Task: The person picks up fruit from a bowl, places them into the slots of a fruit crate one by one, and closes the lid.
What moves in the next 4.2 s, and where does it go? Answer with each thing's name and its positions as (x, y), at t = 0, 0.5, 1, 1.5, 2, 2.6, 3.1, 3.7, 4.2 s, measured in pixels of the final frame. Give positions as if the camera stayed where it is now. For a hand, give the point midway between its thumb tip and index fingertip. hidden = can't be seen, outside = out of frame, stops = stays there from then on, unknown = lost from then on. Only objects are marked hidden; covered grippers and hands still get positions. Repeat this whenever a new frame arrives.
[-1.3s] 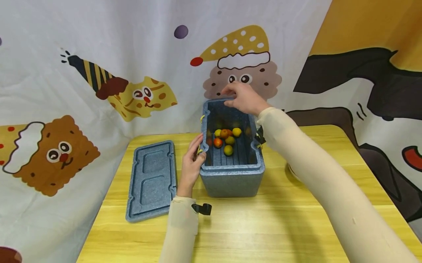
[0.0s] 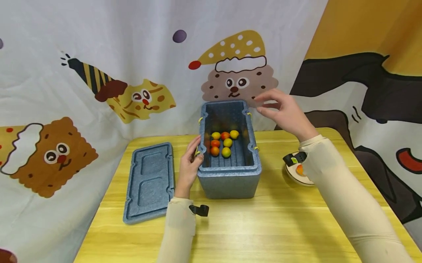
small orange-red fruit: (301, 170) (301, 170) (301, 170) (301, 170) (303, 167) (302, 167) (302, 167) (302, 165) (297, 148)
right hand: (257, 104) (289, 118) (311, 142) (305, 161) (302, 168) (302, 169) (302, 169) (302, 166) (296, 149)

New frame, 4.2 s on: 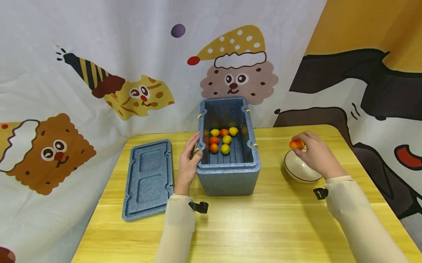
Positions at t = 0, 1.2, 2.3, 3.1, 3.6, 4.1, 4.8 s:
small orange-red fruit: (297, 145) (253, 95) (227, 104) (238, 155) stops
left hand: (201, 144) (202, 143) (201, 143) (201, 143) (201, 143) (202, 143) (173, 147)
right hand: (296, 146) (251, 96) (224, 103) (225, 104) (226, 103) (224, 114) (198, 152)

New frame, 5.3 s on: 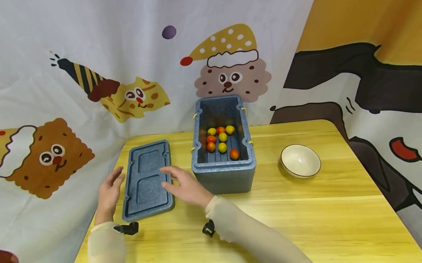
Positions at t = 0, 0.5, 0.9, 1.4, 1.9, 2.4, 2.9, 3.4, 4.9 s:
blue-gray foam crate lid: (148, 179) (148, 179) (148, 178) (148, 180) (145, 182) (128, 170) (157, 146) (204, 129) (220, 94)
left hand: (121, 170) (125, 186) (124, 188) (125, 192) (120, 193) (100, 182) (126, 156) (173, 136) (178, 116)
right hand: (160, 177) (171, 176) (170, 174) (170, 176) (167, 177) (155, 162) (193, 139) (242, 122) (270, 109)

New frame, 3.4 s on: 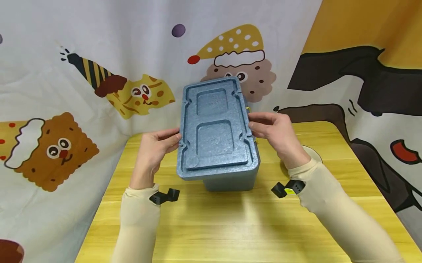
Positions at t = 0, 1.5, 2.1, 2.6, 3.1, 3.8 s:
blue-gray foam crate lid: (214, 124) (233, 90) (238, 116) (225, 123) (226, 116) (224, 123)
left hand: (180, 132) (188, 112) (187, 118) (186, 118) (196, 116) (198, 121)
right hand: (249, 120) (277, 107) (280, 109) (268, 115) (262, 113) (255, 121)

